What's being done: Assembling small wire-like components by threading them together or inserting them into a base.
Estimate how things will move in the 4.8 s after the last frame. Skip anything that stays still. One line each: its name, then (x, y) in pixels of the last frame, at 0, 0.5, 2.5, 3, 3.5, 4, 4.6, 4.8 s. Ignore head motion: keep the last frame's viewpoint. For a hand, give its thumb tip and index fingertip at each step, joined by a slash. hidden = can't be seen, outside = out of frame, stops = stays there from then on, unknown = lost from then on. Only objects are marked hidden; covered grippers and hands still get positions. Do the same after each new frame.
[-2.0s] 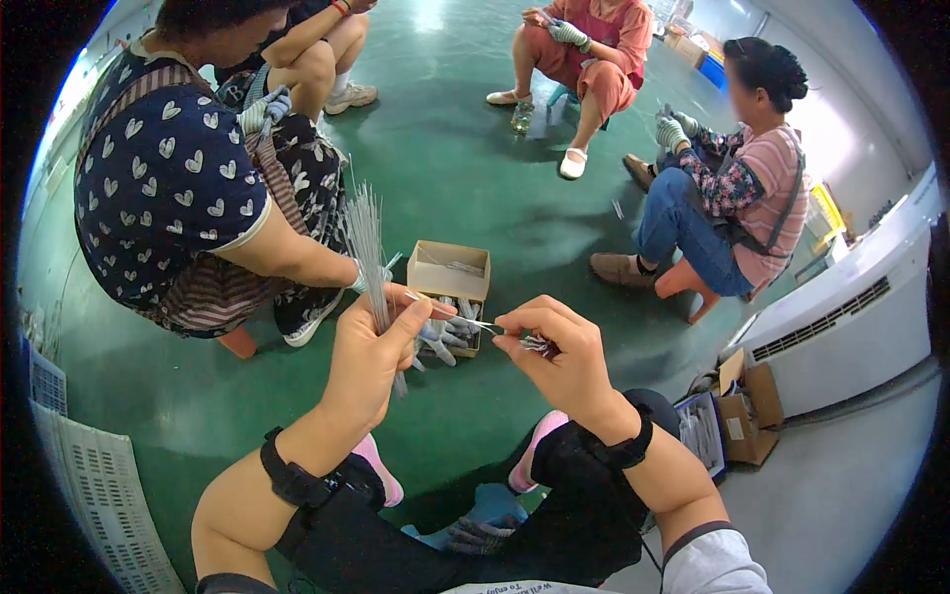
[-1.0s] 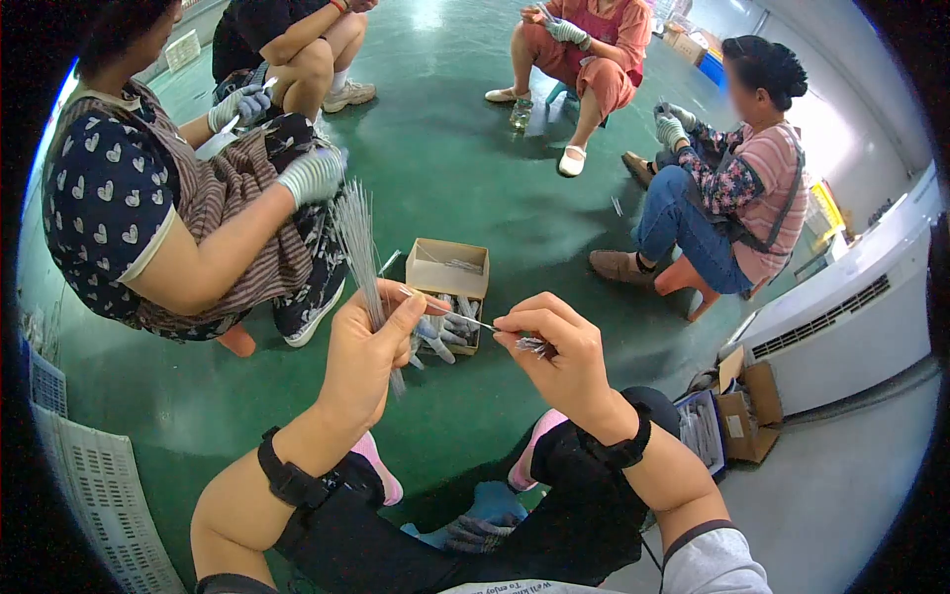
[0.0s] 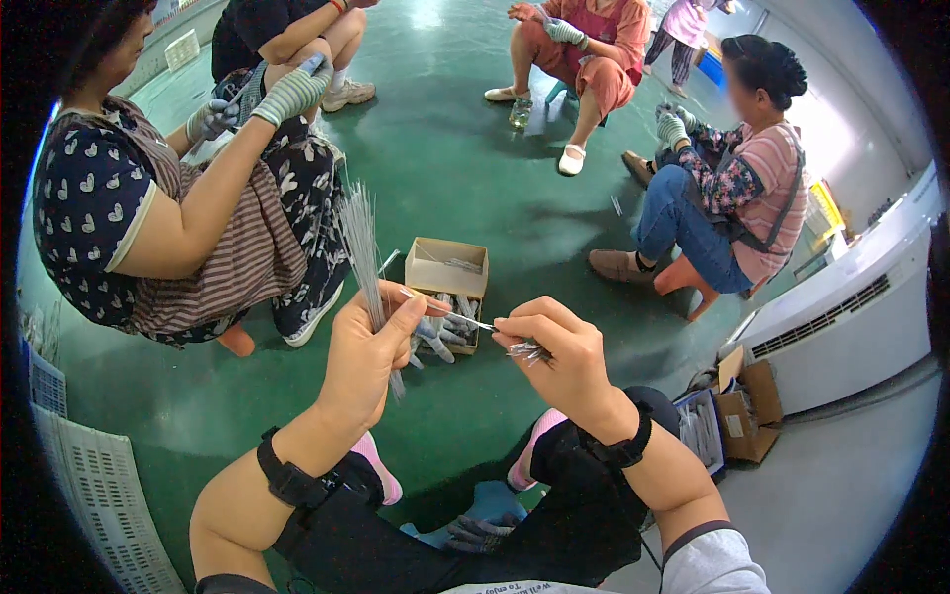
bundle of long straight wires: (370, 285) (370, 284) (393, 287) (382, 285) (407, 291) stops
bunch of short folded wires: (530, 350) (536, 332) (520, 351) stops
single thin wire: (462, 316) (460, 317) (468, 338) (465, 331) (473, 335) stops
left hand: (416, 296)/(412, 303) (421, 299)/(413, 304) (445, 315)/(443, 315) (434, 302)/(428, 307) (447, 317)/(454, 320) stops
right hand: (512, 343)/(505, 326) (507, 338)/(507, 333) (487, 360)/(489, 362) (490, 359)/(489, 355) (492, 355)/(494, 352) (493, 352)/(493, 348) (490, 355)/(488, 360) (490, 357)/(487, 364)

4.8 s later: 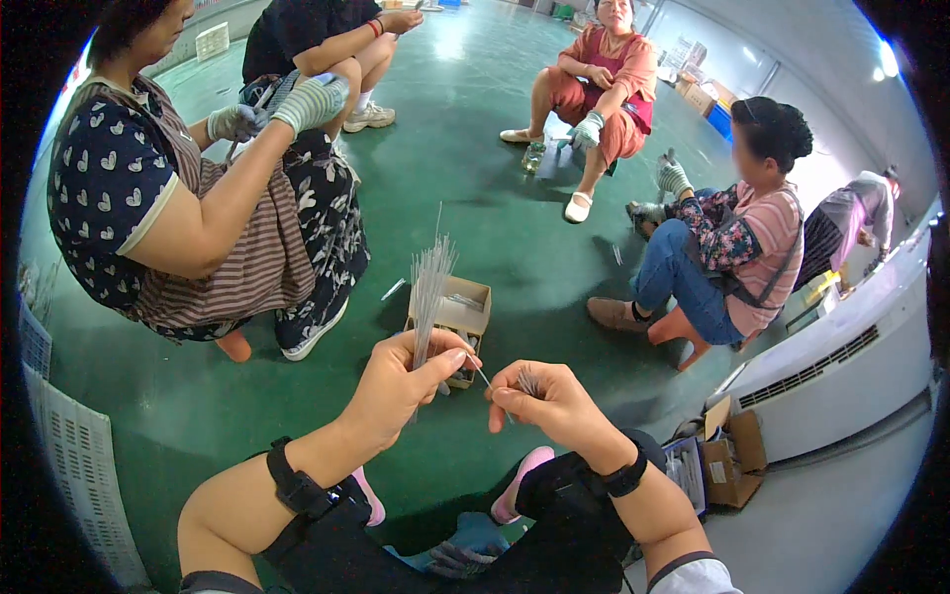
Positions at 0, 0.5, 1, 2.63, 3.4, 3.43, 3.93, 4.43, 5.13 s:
bundle of long straight wires: (423, 324) (435, 331) (421, 328) (461, 366) (475, 380) (475, 380) (462, 369) stops
bunch of short folded wires: (527, 385) (527, 387) (523, 387) (541, 357) (552, 356) (552, 356) (560, 353) (560, 352) (552, 349)
left hand: (458, 354)/(467, 353) (462, 355)/(472, 361) (463, 359)/(462, 357) (473, 367)/(487, 393) (487, 385)/(502, 411) (487, 384)/(502, 410) (477, 370)/(496, 391) (476, 365)/(489, 385) (476, 375)/(487, 389)
right hand: (498, 392)/(493, 399) (500, 403)/(490, 413) (495, 400)/(485, 412) (509, 360)/(506, 363) (514, 355)/(512, 364) (515, 355)/(512, 364) (520, 352)/(518, 361) (524, 350)/(519, 358) (519, 347)/(508, 345)

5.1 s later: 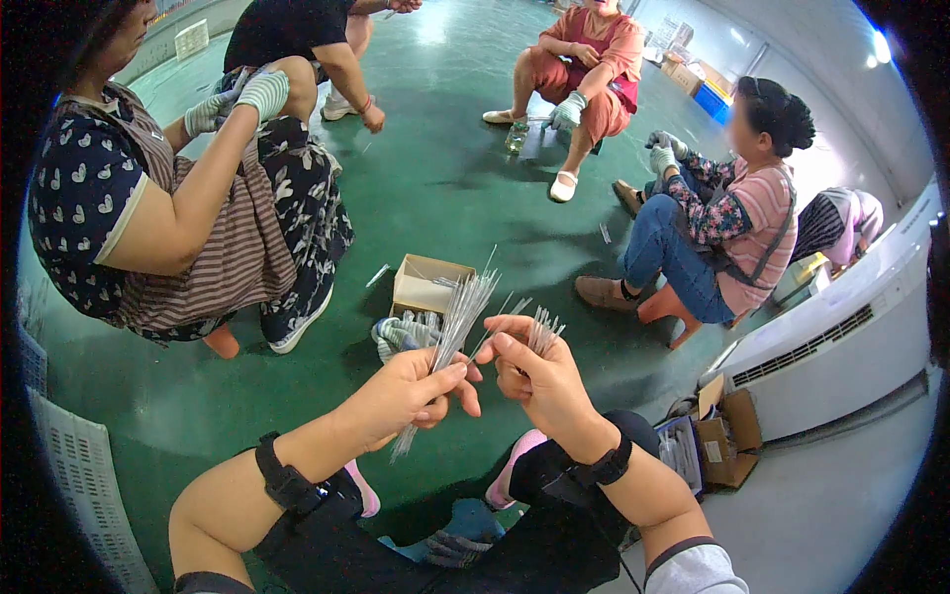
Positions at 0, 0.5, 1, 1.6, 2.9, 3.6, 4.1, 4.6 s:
bundle of long straight wires: (442, 356) (445, 359) (439, 354) (436, 354) (375, 304) (439, 358) (413, 346) (385, 311)
bunch of short folded wires: (542, 334) (535, 343) (544, 336) (585, 311) (507, 365) (531, 339) (536, 342) (514, 367)
single thin wire: (484, 342) (480, 350) (480, 352) (499, 332) (449, 354) (486, 337) (479, 377) (459, 377)
left hand: (462, 365)/(475, 378) (464, 367)/(470, 382) (457, 355)/(465, 376) (453, 355)/(458, 380) (407, 315)/(411, 319) (463, 379)/(466, 372) (458, 376)/(462, 374) (430, 331)/(427, 329)
right hand: (507, 334)/(495, 331) (493, 346)/(489, 348) (505, 336)/(494, 340) (554, 303)/(543, 309) (477, 381)/(473, 391) (499, 340)/(477, 355) (502, 344)/(486, 348) (483, 381)/(471, 387)

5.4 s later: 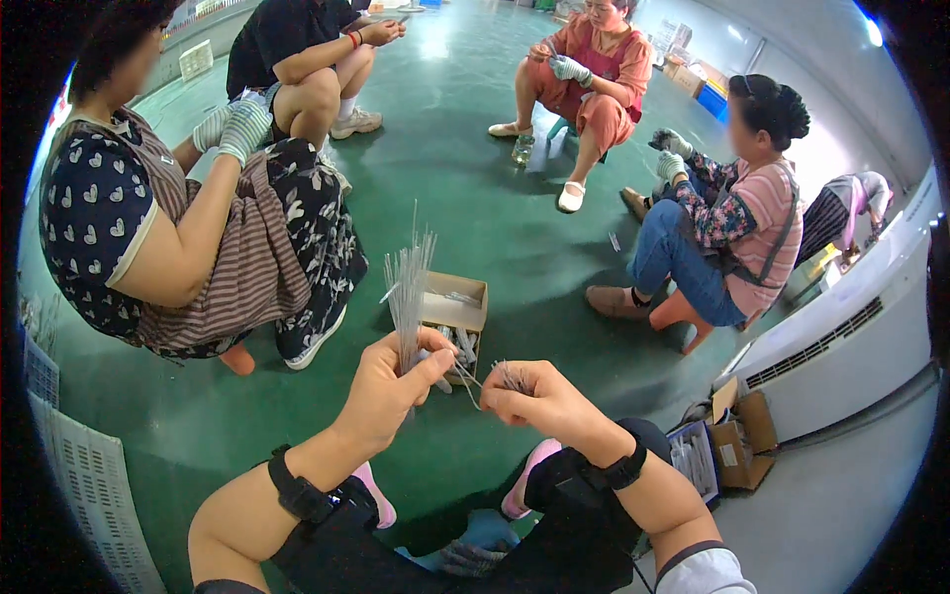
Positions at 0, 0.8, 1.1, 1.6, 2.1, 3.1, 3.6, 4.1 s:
bundle of long straight wires: (407, 330) (374, 313) (369, 312) (384, 325) (382, 329) (381, 322) (388, 336) (377, 317)
bunch of short folded wires: (512, 380) (531, 347) (540, 353) (532, 357) (532, 375) (524, 373) (523, 378) (524, 357)
single thin wire: (469, 386) (468, 356) (468, 351) (472, 359) (471, 361) (466, 358) (465, 359) (461, 339)
left hand: (449, 357)/(449, 355) (418, 334)/(421, 340) (409, 326)/(411, 334) (420, 338)/(418, 345) (420, 341)/(421, 347) (416, 330)/(418, 339) (426, 345)/(428, 347) (419, 325)/(420, 330)
right hand: (485, 400)/(489, 409) (501, 358)/(509, 374) (494, 366)/(503, 349) (502, 367)/(497, 380) (500, 378)/(500, 355) (489, 376)/(493, 355) (495, 379)/(499, 366) (493, 360)/(495, 344)

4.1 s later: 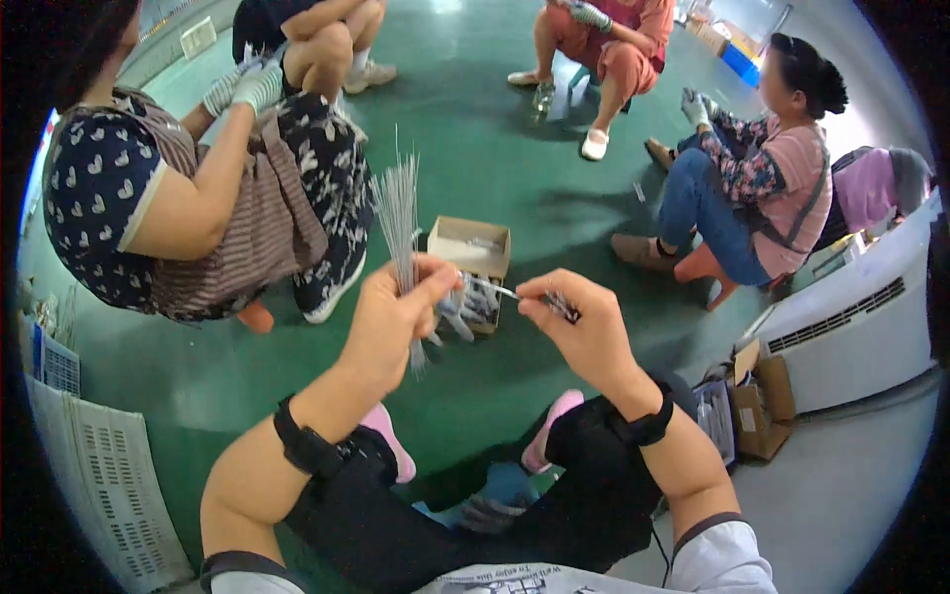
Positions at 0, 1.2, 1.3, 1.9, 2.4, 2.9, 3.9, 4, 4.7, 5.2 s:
bundle of long straight wires: (404, 264) (392, 269) (399, 268) (408, 273) (405, 267) (396, 257) (391, 258) (391, 258) (410, 271) (419, 276)
bunch of short folded wires: (561, 307) (517, 318) (517, 319) (540, 312) (549, 306) (536, 318) (544, 306) stops
single thin wire: (494, 287) (473, 297) (476, 298) (489, 292) (489, 296) (487, 288) (482, 297) (481, 295) (488, 301) (489, 303)
left hand: (449, 272)/(450, 278) (412, 267)/(432, 273) (418, 266)/(437, 274) (447, 280)/(454, 276) (439, 274)/(455, 279) (435, 261)/(445, 270) (433, 269)/(440, 276) (434, 268)/(441, 275) (451, 280)/(460, 285) (461, 288)/(468, 292)
right hand: (528, 310)/(530, 292) (518, 325)/(524, 320) (520, 328)/(524, 322) (514, 310)/(525, 304) (517, 306)/(521, 315) (519, 310)/(522, 291) (511, 312)/(509, 315) (511, 311)/(509, 315) (517, 317)/(522, 325) (513, 315)/(515, 326)

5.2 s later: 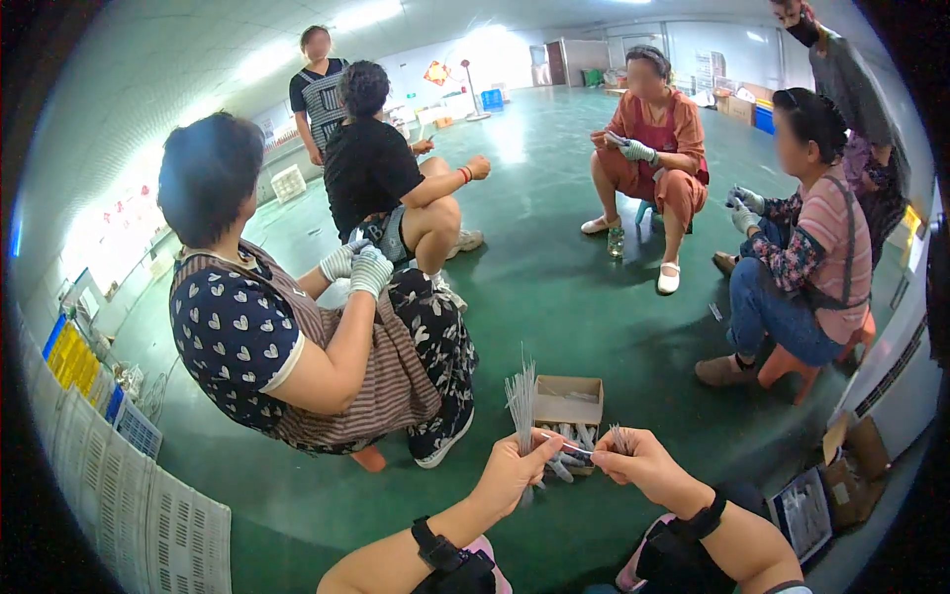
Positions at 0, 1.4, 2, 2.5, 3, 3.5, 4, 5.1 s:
bundle of long straight wires: (524, 434) (501, 412) (503, 420) (494, 417) (513, 424) stops
bunch of short folded wires: (620, 441) (614, 444) (610, 454) (611, 447) (596, 458) (607, 454) stops
single thin wire: (577, 448) (562, 431) (568, 439) (562, 439) (562, 453) stops
left hand: (555, 440)/(561, 442) (540, 420)/(540, 429) (538, 426)/(535, 434) (529, 422)/(527, 428) (547, 434)/(549, 445) (547, 437)/(556, 437) stops
right hand: (595, 455)/(599, 463) (590, 446)/(592, 441) (590, 452)/(592, 441) (585, 457)/(587, 458) (578, 472)/(581, 468) (580, 461)/(582, 465) (577, 461)/(580, 460) (576, 461)/(575, 470)

